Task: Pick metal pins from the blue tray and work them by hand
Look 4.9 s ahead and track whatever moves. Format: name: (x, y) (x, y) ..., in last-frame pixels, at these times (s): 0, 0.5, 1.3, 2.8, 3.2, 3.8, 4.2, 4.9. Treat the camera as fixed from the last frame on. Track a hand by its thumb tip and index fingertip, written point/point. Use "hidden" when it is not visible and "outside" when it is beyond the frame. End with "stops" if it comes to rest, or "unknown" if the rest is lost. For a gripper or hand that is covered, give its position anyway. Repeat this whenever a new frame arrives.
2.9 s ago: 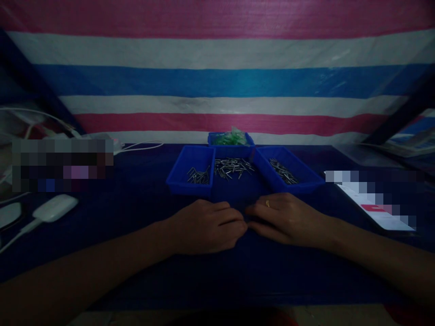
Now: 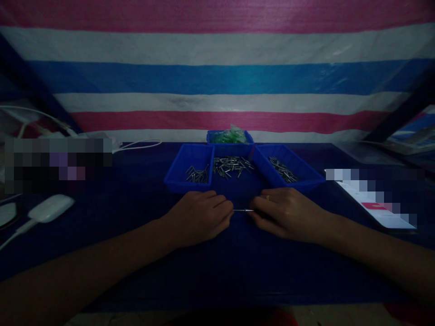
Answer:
left hand: (230, 213)/(224, 215) (230, 213)/(224, 214) (229, 212)/(224, 214) (236, 230)/(234, 225) (235, 218)/(228, 217) (231, 215)/(225, 215) (229, 213)/(226, 212) (232, 210)/(225, 210)
right hand: (253, 214)/(259, 216) (253, 215)/(259, 216) (253, 212)/(254, 212) (251, 224)/(251, 219) (253, 220)/(252, 219) (252, 212)/(254, 212) (253, 208)/(255, 209) (253, 208)/(252, 207)

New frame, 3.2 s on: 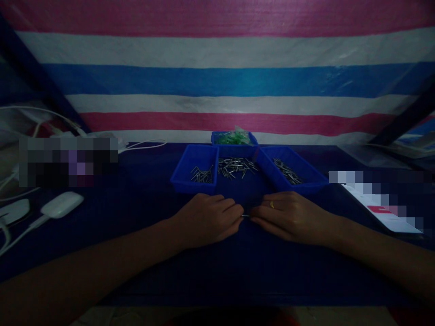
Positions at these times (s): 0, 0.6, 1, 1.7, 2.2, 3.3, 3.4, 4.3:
thin metal pin: (245, 216) (245, 210) stops
left hand: (240, 218)/(233, 217) (236, 215)/(229, 215) (234, 213)/(230, 212) (237, 210)/(230, 210) (237, 208)/(228, 209) (236, 210)/(230, 209) (236, 210)/(229, 209) (232, 209)/(229, 210)
right hand: (257, 220)/(256, 220) (256, 212)/(259, 213) (258, 209)/(259, 209) (257, 208)/(256, 208) (257, 208)/(256, 209) (258, 208)/(256, 208) (257, 208)/(255, 208) (258, 211)/(258, 213)

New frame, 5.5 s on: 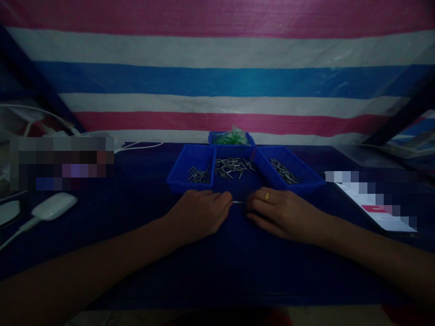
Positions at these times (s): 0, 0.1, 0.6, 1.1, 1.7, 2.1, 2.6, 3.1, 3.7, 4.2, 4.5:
left hand: (230, 205)/(224, 205) (229, 204)/(224, 206) (235, 208)/(230, 194) (232, 213)/(224, 213) (231, 213)/(223, 213) (230, 213)/(224, 212) (230, 213)/(224, 212) (231, 213)/(224, 212) (230, 214)/(223, 214) (233, 221)/(230, 216) (233, 223)/(226, 222)
right hand: (252, 217)/(248, 214) (252, 217)/(248, 215) (253, 219)/(243, 216) (265, 183)/(278, 139) (246, 201)/(243, 178) (244, 200)/(240, 182) (239, 200)/(233, 183) (238, 201)/(231, 183) (256, 216)/(236, 206) (260, 228)/(250, 228) (258, 229)/(251, 227)

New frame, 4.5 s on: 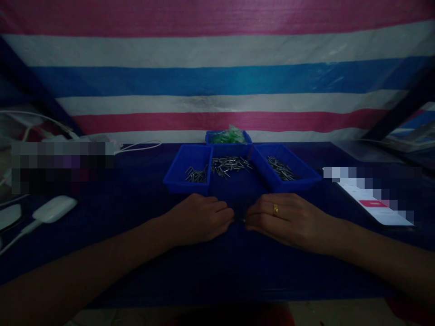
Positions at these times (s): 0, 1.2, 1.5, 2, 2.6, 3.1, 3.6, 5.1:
left hand: (230, 221)/(224, 221) (233, 226)/(233, 220) (233, 227)/(233, 221) (233, 227)/(234, 219) (233, 226)/(242, 206) (232, 225)/(243, 204) (235, 227)/(240, 216) (233, 215)/(234, 213)
right hand: (254, 226)/(247, 224) (254, 219)/(248, 217) (252, 226)/(248, 225) (256, 245)/(254, 244) (258, 257)/(254, 254) (255, 256)/(252, 253) (258, 224)/(249, 220) (253, 214)/(243, 210)

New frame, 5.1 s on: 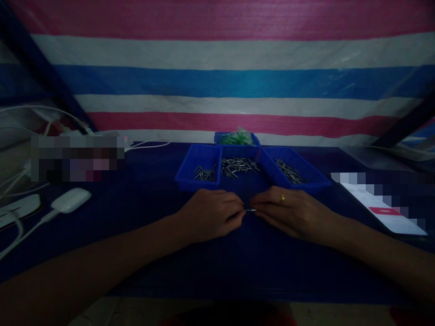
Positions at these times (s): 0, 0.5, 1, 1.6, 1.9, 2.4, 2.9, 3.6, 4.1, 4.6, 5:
thin metal pin: (249, 210) (249, 209) (249, 206) (248, 201) (248, 201) (247, 202) (249, 204) stops
left hand: (243, 215)/(243, 214) (242, 213)/(243, 210) (239, 212)/(243, 206) (237, 206)/(238, 204) (238, 205)/(237, 203) (238, 205)/(237, 203) (238, 207)/(234, 205) (238, 208)/(233, 208) stops
right hand: (263, 214)/(252, 211) (261, 213)/(249, 209) (262, 209)/(252, 204) (265, 204)/(254, 200) (265, 205)/(254, 201) (263, 205)/(253, 201) (261, 208)/(253, 204) stops

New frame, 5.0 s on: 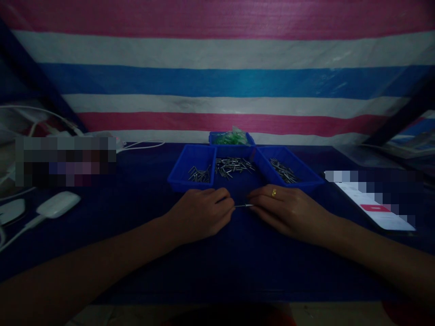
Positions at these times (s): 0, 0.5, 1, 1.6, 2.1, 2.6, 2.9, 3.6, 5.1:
right hand: (256, 211)/(248, 206) (254, 210)/(250, 211) (254, 212)/(256, 216) (256, 214)/(253, 212) (256, 213)/(252, 209) (256, 214)/(253, 211) (255, 215)/(254, 212) (255, 215)/(254, 212) (256, 220)/(248, 220)

